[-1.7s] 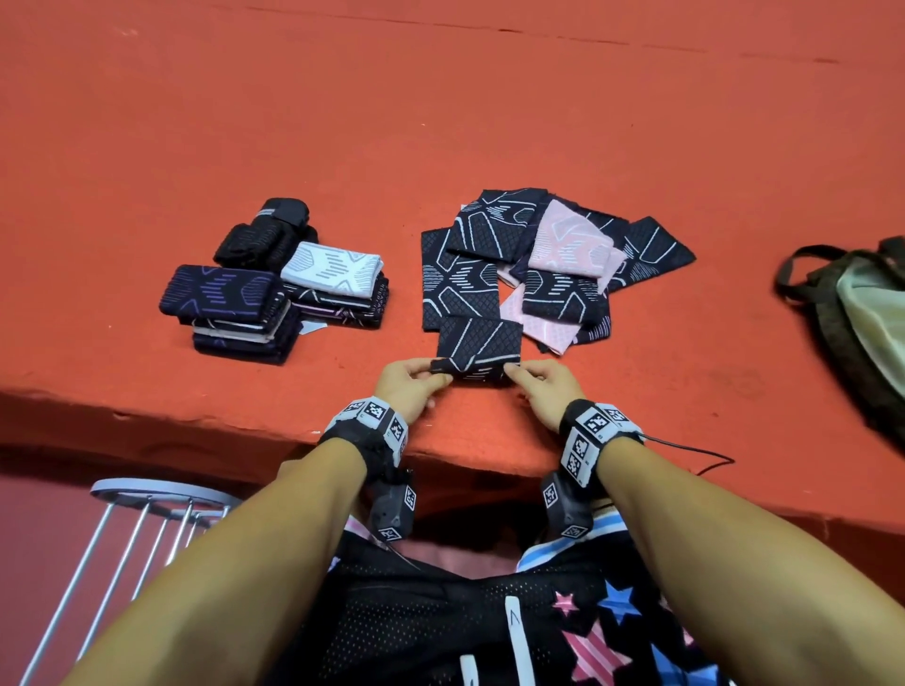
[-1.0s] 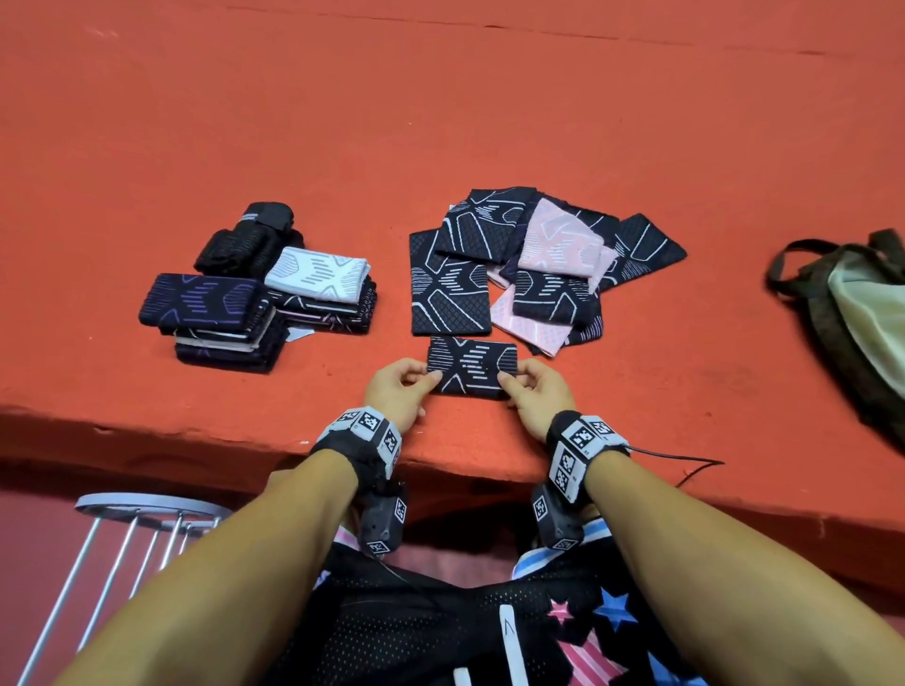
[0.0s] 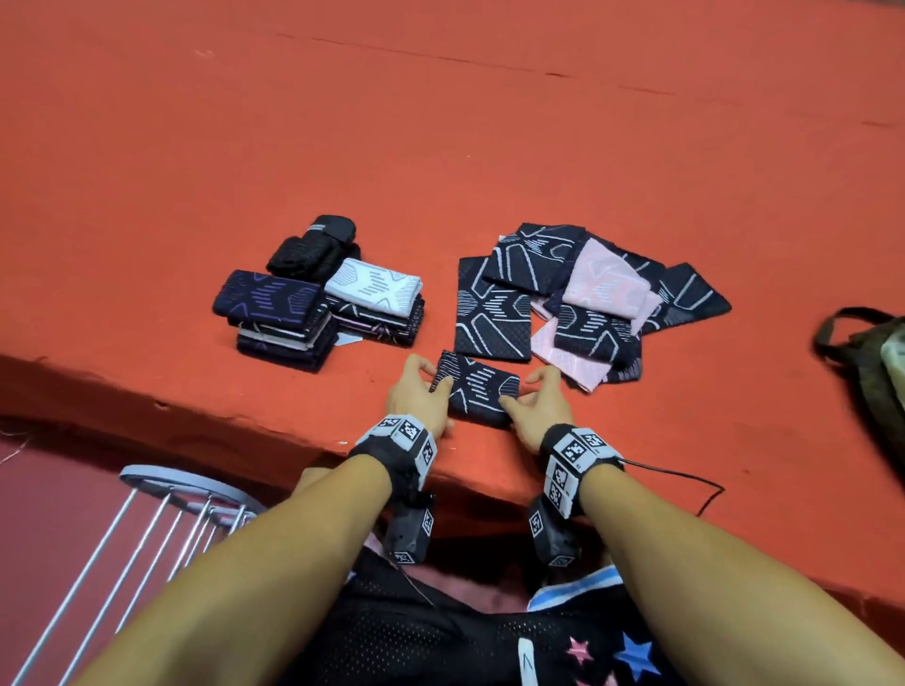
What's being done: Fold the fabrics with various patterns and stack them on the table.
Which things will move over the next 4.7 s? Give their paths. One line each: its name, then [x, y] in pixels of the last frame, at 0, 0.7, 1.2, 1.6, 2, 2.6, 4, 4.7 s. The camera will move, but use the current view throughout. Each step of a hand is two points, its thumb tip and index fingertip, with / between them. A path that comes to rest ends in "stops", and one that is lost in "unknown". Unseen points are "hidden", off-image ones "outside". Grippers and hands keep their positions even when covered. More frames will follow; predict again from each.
black fabric with white line pattern: [477, 388] [371, 356] stops
black fabric with white line pattern: [492, 311] [492, 311] [492, 311] [492, 311] [496, 316] [513, 369] [507, 387] [507, 379]
left hand: [446, 374]/[434, 375] [356, 370]/[358, 348] [389, 349]/[397, 340] [461, 345]/[466, 328] [464, 356]/[476, 343] [476, 399]/[476, 397] [470, 397]/[477, 389] [475, 396]/[481, 396]
right hand: [501, 397]/[521, 385] [392, 376]/[389, 366] [420, 352]/[416, 351] [525, 349]/[526, 336] [520, 341]/[517, 338] [543, 408]/[527, 409] [543, 412]/[543, 400] [525, 425]/[531, 393]

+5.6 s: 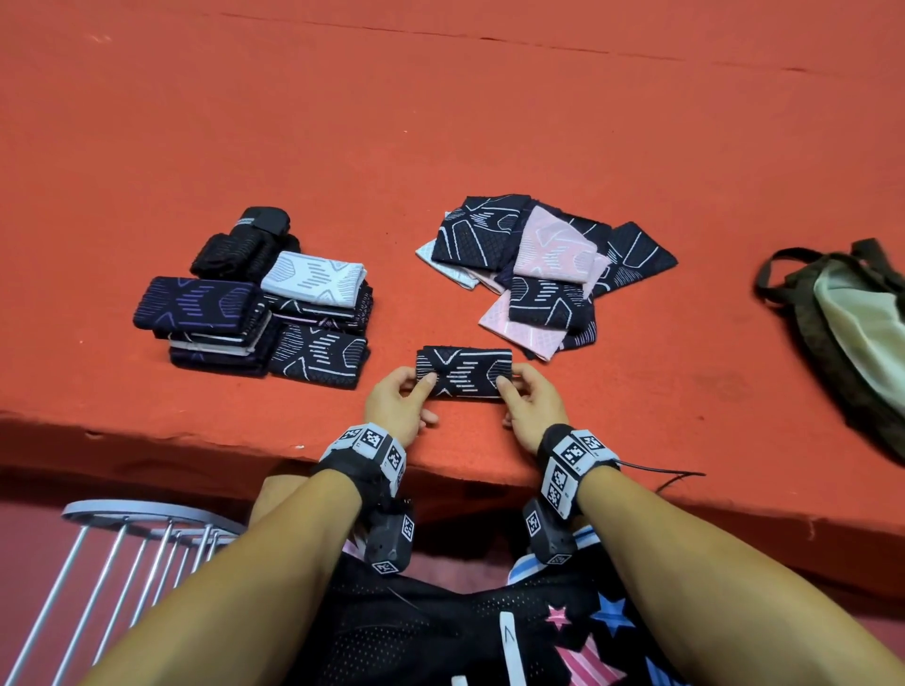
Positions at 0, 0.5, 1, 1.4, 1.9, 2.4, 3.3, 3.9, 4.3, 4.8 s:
black fabric with white line pattern: [464, 373] [466, 384] [464, 383] [365, 345] [315, 341] stops
pink patterned fabric: [554, 248] [554, 248] [554, 248] [554, 248] [554, 248] [554, 248] [558, 244] [502, 295] [475, 336] [469, 367]
left hand: [431, 371]/[431, 381] [438, 369]/[415, 378] [442, 370]/[424, 385] [335, 337]/[327, 338] [318, 357]/[304, 328] [327, 355]/[309, 321] [535, 270]/[535, 254] [480, 306]/[486, 296] [444, 337]/[452, 332] [438, 389]/[448, 375]
right hand: [500, 378]/[498, 372] [503, 385]/[504, 371] [492, 388]/[498, 376] [400, 351]/[393, 347] [334, 356]/[335, 345] [347, 359]/[345, 331] [573, 284]/[578, 265] [522, 304]/[519, 291] [492, 352]/[496, 354] [491, 387]/[495, 375]

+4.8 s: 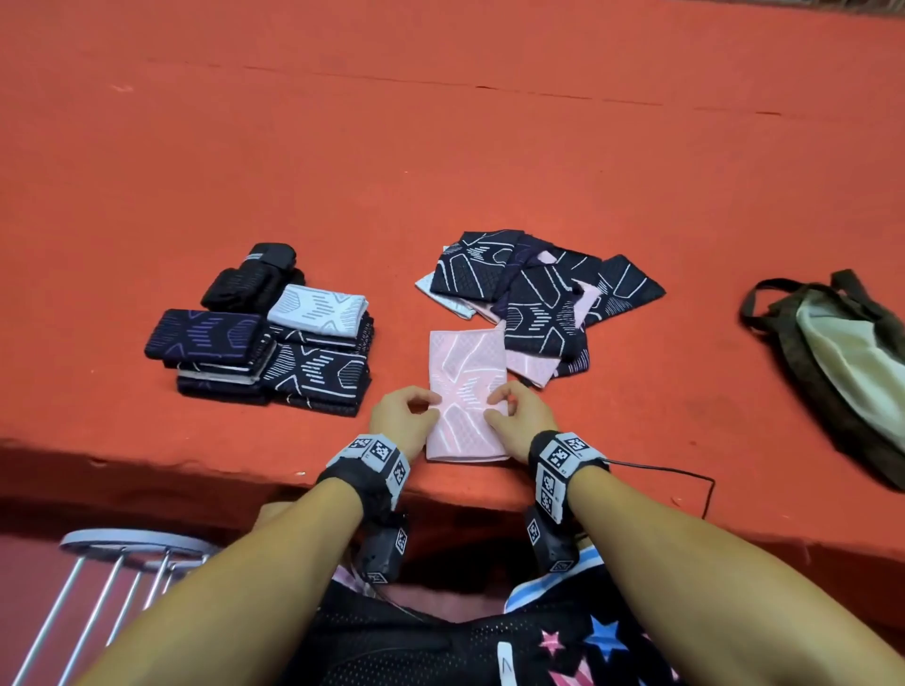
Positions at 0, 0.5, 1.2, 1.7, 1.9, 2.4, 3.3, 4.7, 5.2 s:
pink patterned fabric: [467, 395] [470, 395] [465, 374] [466, 381] [465, 383] [464, 383] [468, 396] [334, 362] [320, 360]
left hand: [436, 415]/[446, 402] [437, 419]/[451, 404] [424, 405]/[428, 405] [432, 404]/[422, 405] [429, 407]/[431, 404] [430, 425]/[440, 394] [439, 404]/[433, 406] [295, 362]/[294, 358] [306, 360]/[301, 340]
right hand: [488, 413]/[491, 402] [516, 413]/[488, 407] [501, 403]/[495, 408] [495, 399]/[502, 409] [499, 406]/[507, 395] [492, 412]/[488, 383] [492, 409]/[492, 407] [372, 373]/[370, 367] [340, 379]/[338, 370]

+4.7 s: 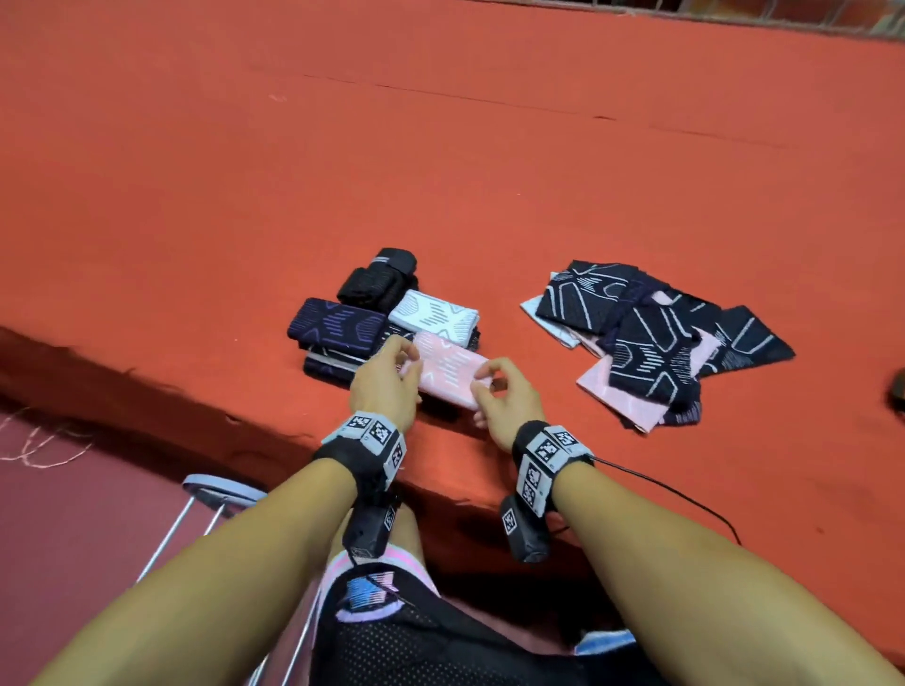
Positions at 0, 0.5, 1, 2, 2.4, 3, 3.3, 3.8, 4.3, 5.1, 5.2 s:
pink patterned fabric: [447, 369] [430, 365] [428, 366] [420, 368] stops
black fabric with white line pattern: [652, 352] [652, 352] [652, 352] [651, 353] [620, 376] [556, 390] [556, 399] [547, 414] [547, 391] [547, 407] [547, 407]
left hand: [414, 363]/[415, 360] [420, 363]/[416, 343] [421, 372]/[414, 349] [632, 380]/[630, 369] [591, 382]/[583, 370] [533, 403]/[526, 400] [546, 401]/[532, 382] [491, 438]/[526, 424] [526, 424]/[517, 423] [513, 422]/[520, 417] [514, 422]/[522, 414]
right hand: [480, 386]/[479, 380] [445, 385]/[445, 376] [445, 387]/[444, 376] [671, 388]/[678, 368] [628, 405]/[640, 382] [580, 423]/[589, 393] [581, 421]/[587, 395] [593, 447]/[563, 429] [574, 434]/[574, 436] [575, 433]/[568, 415] [571, 432]/[566, 413]

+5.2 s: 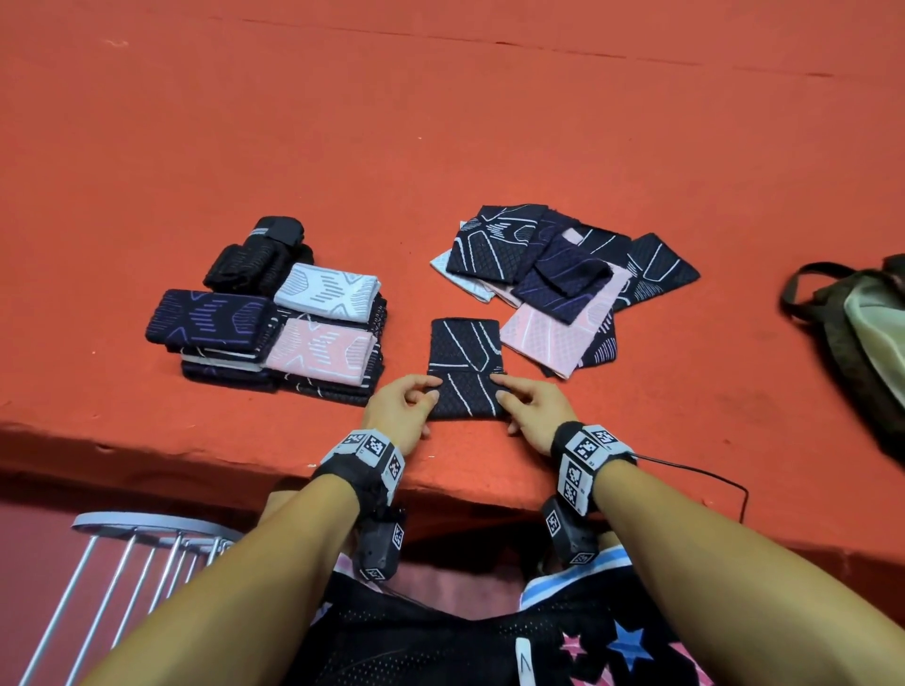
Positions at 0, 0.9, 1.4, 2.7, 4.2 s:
black fabric with white line pattern: [467, 369] [468, 372] [472, 381] [363, 331] [311, 342]
left hand: [433, 392]/[441, 381] [431, 378]/[427, 382] [440, 387]/[433, 390] [323, 331]/[324, 331] [399, 319]/[398, 303]
right hand: [493, 391]/[487, 372] [492, 406]/[496, 397] [508, 381]/[508, 391] [390, 341]/[392, 332] [416, 334]/[414, 320]

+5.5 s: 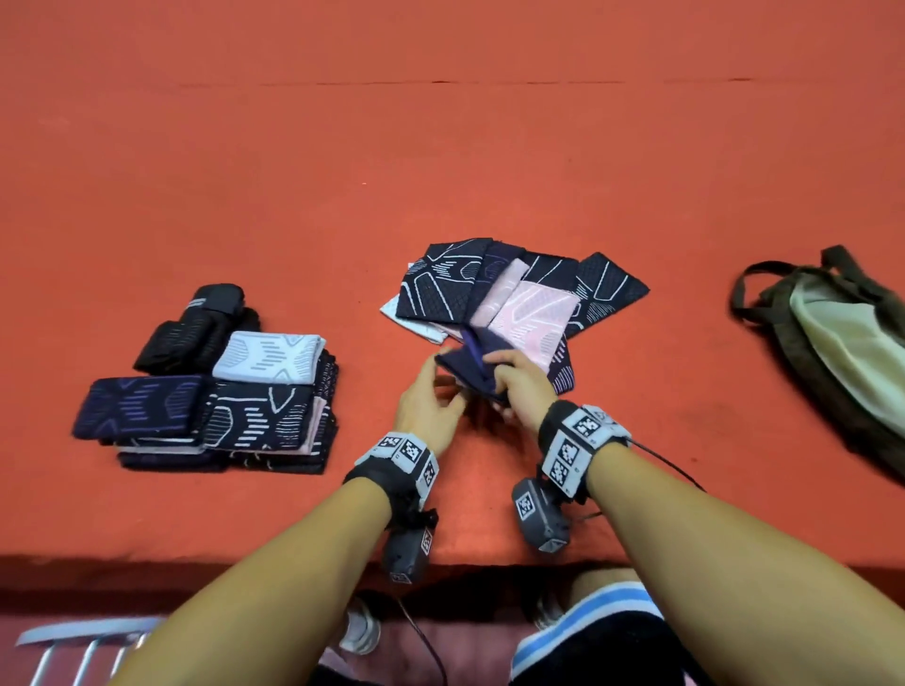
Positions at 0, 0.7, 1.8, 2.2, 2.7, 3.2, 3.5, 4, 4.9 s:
dark purple patterned fabric: [477, 362] [417, 410] [412, 421] [415, 422] [417, 418] [414, 422] [415, 434] [418, 436] [418, 423]
left hand: [462, 399]/[448, 347] [402, 455]/[404, 440] [387, 448]/[383, 451] [388, 448]/[392, 445] [395, 460]/[400, 427] [388, 441]/[391, 442] [396, 440]/[389, 443] [392, 435]/[389, 439] [400, 420]/[384, 432]
right hand: [498, 387]/[485, 363] [461, 415]/[438, 413] [454, 438]/[453, 445] [461, 440]/[465, 424] [452, 468]/[446, 424] [446, 432]/[451, 430] [452, 443]/[455, 448] [457, 425]/[463, 445] [454, 410]/[468, 414]

